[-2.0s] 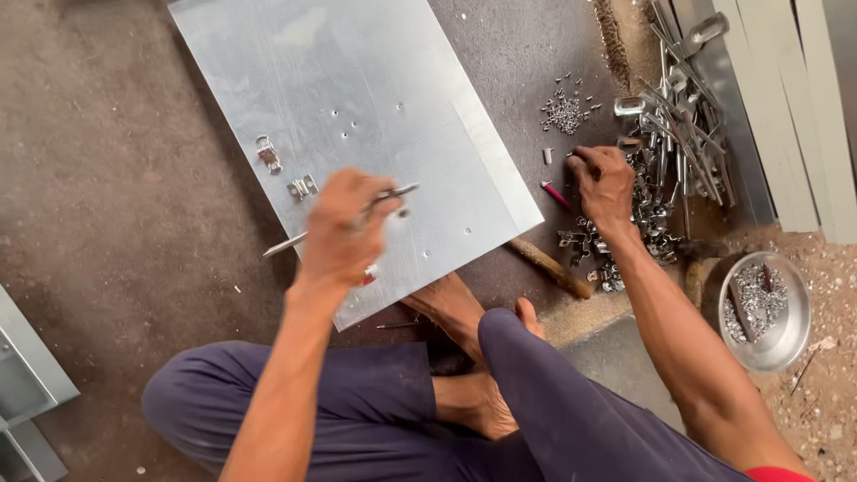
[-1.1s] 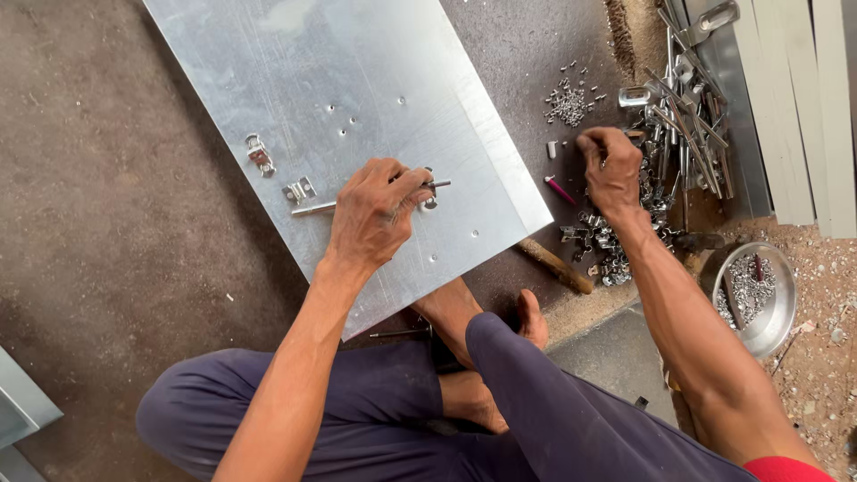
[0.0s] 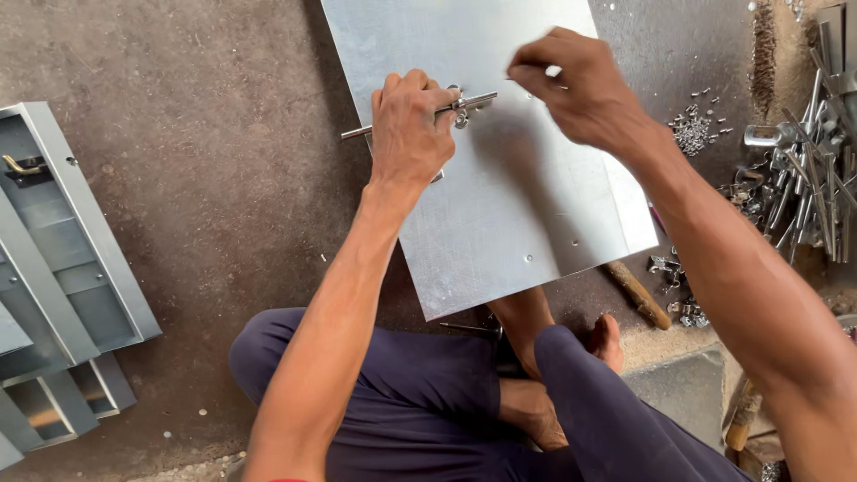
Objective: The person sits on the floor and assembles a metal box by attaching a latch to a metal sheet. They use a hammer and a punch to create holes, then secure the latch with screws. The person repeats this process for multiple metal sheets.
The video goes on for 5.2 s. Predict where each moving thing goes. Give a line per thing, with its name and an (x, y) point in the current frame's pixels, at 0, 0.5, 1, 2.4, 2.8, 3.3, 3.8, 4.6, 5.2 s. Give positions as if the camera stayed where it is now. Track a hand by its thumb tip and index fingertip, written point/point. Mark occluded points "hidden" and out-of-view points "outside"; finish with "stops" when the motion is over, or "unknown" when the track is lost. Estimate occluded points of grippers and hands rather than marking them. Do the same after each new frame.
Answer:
galvanized metal tray panel: (489, 134) (489, 134) (489, 134) (779, 184) (473, 150) (477, 136) (475, 130) (456, 48) (432, 132)
steel latch bolt: (419, 115) (420, 120) (420, 118) hidden (532, 242) (526, 237) (521, 226) (484, 141) (509, 250)
left hand: (448, 115)/(452, 98) (454, 112)/(457, 99) (462, 113)/(465, 97) (702, 292)/outside (460, 253)/(506, 211) (439, 192)/(461, 179) (400, 183)/(443, 157) (394, 86)/(428, 61) (437, 186)/(463, 171)
right hand: (519, 74)/(518, 70) (472, 85)/(469, 83) (487, 106)/(482, 97) outside (560, 171)/(505, 159) (548, 178)/(496, 173) (558, 177)/(517, 173) (463, 99)/(498, 65) (668, 341)/(671, 331)

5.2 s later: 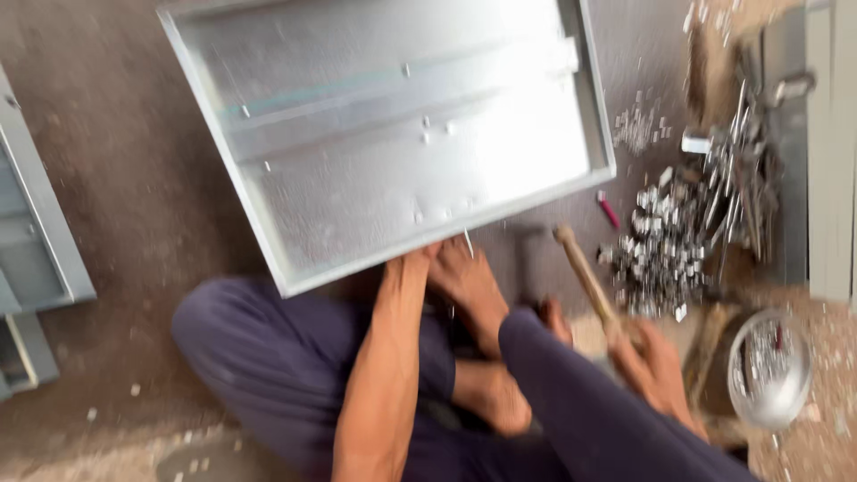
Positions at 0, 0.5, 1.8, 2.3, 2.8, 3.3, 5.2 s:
galvanized metal tray panel: (395, 120) (399, 107) (451, 107) (476, 95) (478, 109) (492, 97) outside
steel latch bolt: (467, 242) (463, 232) (499, 246) (506, 234) (501, 222) (501, 222) hidden
wooden-handled hammer: (589, 284) (521, 154) (619, 132) (639, 116) (599, 125) (528, 149) (543, 247)
left hand: (399, 175)/(425, 163) (391, 164)/(418, 153) (477, 209)/(458, 188) (437, 177)/(465, 161) (457, 225)/(496, 151) (431, 193)/(493, 144) unknown
right hand: (615, 330)/(619, 322) (539, 222)/(540, 247) (597, 193)/(612, 190) (608, 193)/(625, 198) (597, 188)/(598, 204) (552, 219)/(547, 245) outside

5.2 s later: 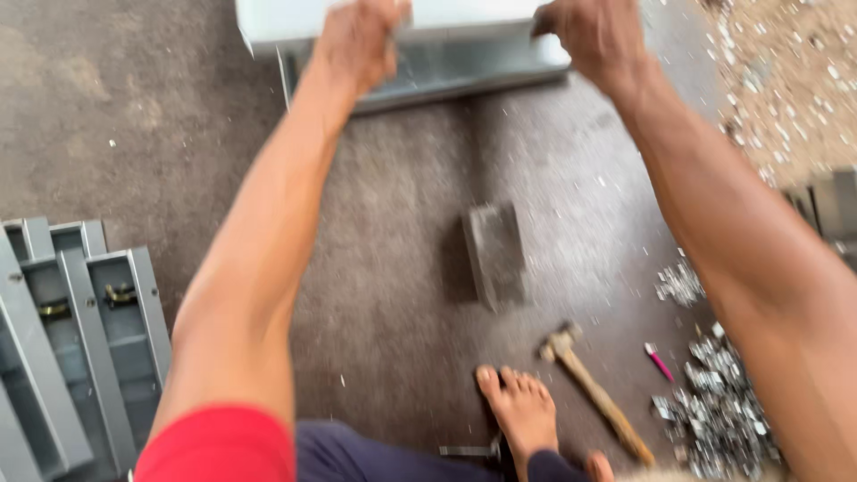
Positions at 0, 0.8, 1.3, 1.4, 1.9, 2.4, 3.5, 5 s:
galvanized metal tray panel: (402, 16) (434, 56) (435, 55) (428, 21) stops
rectangular iron block: (495, 254) (495, 254) (495, 254) (495, 254) (542, 273) (556, 385) hidden hidden
galvanized metal tray panel: hidden hidden hidden hidden hidden hidden (518, 286) (534, 383)
right hand: (517, 65)/(527, 61) (584, 60)/(567, 54) (589, 73)/(588, 57) (632, 89)/(647, 64) (494, 378)/(495, 345) (493, 367)/(496, 345) (547, 346)/(542, 350) unknown

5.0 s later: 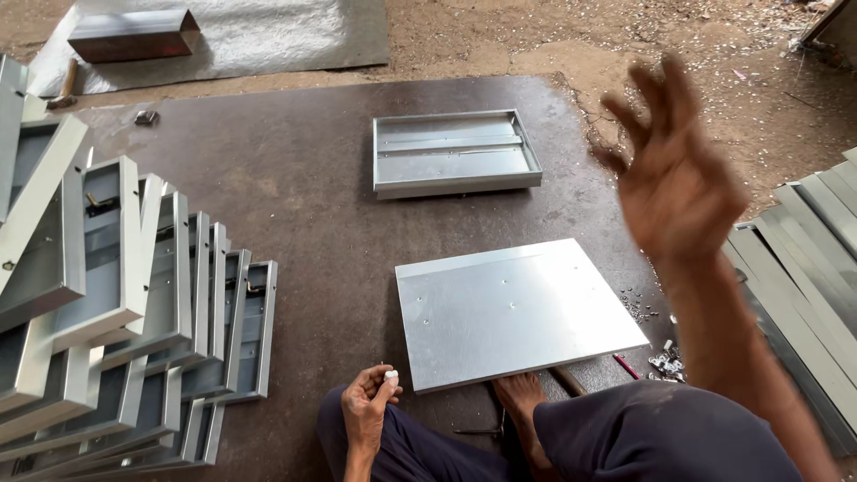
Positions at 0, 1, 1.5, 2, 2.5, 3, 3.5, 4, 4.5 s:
right hand: (689, 130)/(639, 87) (511, 339)/(506, 327) (477, 313)/(471, 307) (474, 326)/(469, 320) (475, 326)/(468, 320) (516, 157)/(542, 88) (503, 204)/(498, 167) (617, 126)/(614, 49) (543, 205)/(476, 123)

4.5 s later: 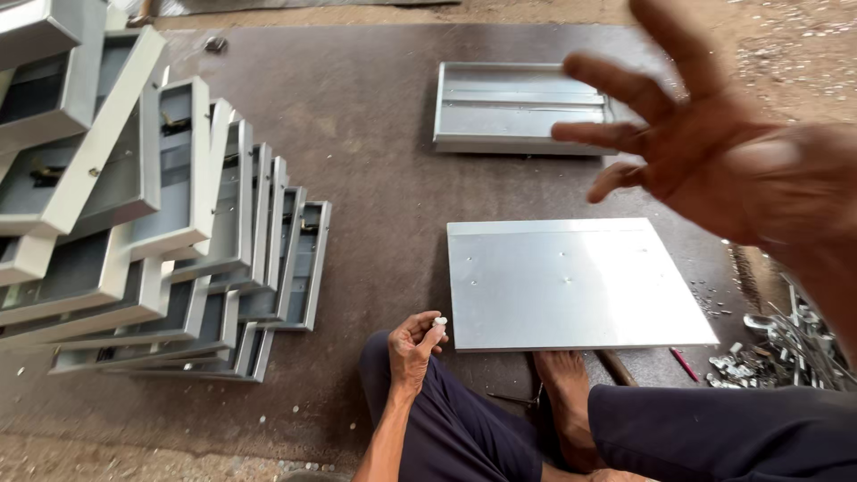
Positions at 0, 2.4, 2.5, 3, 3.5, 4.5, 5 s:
wooden-handled hammer: (616, 368) (616, 368) (616, 368) (616, 368) (616, 368) (680, 416) (738, 474)
galvanized metal tray panel: (569, 283) (569, 283) (569, 283) (565, 248) (559, 265) stops
small steel latch bracket: hidden hidden hidden hidden hidden (658, 374) (668, 398)
left hand: (441, 326)/(439, 313) outside/(576, 461) (573, 415)/(588, 389) (483, 289)/(484, 296) (487, 332)/(479, 326) (655, 367)/(665, 364) (663, 390)/(667, 383)
right hand: (709, 171)/(631, 51) (645, 384)/(642, 377) (658, 374)/(657, 370) (657, 313)/(658, 319) (640, 351)/(645, 353) (678, 457)/(681, 439) outside

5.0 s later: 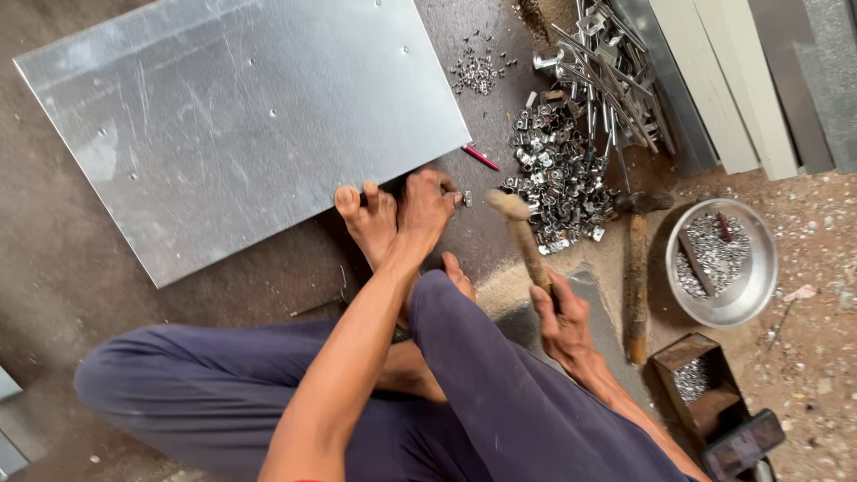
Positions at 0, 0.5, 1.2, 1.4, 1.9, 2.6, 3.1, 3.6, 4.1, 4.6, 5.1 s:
wooden-handled hammer: (530, 254) (514, 266) (512, 276) stops
steel latch bolt: hidden hidden hidden hidden (673, 88) (376, 159) (343, 245) (345, 210) (290, 160) (300, 179) (302, 179)
small steel latch bracket: (465, 198) (468, 191) (372, 174) (338, 169) (292, 204) (303, 193) (345, 264) (343, 233) (272, 182) (311, 206) (312, 199)
small steel latch bracket: hidden hidden hidden hidden (286, 161) (286, 161) (298, 146) (294, 143) (290, 139) (290, 167) (290, 166)
left hand: (457, 192)/(460, 182) (466, 194)/(470, 184) (482, 198)/(481, 190) (355, 173)/(354, 138) (296, 226)/(285, 198) (317, 204)/(304, 191) (286, 136)/(287, 130) (271, 185)/(248, 155) (303, 201)/(306, 190) (298, 224)/(284, 204) (301, 214)/(295, 201)
right hand: (534, 287)/(530, 277) (534, 268)/(543, 255) (578, 138)/(570, 121) (641, 104)/(616, 66) (640, 72)/(649, 56) (387, 180)/(381, 180) (371, 228)/(380, 251) (381, 206)/(370, 221) (330, 179)/(314, 172) (338, 179)/(331, 160) (355, 178)/(318, 167)

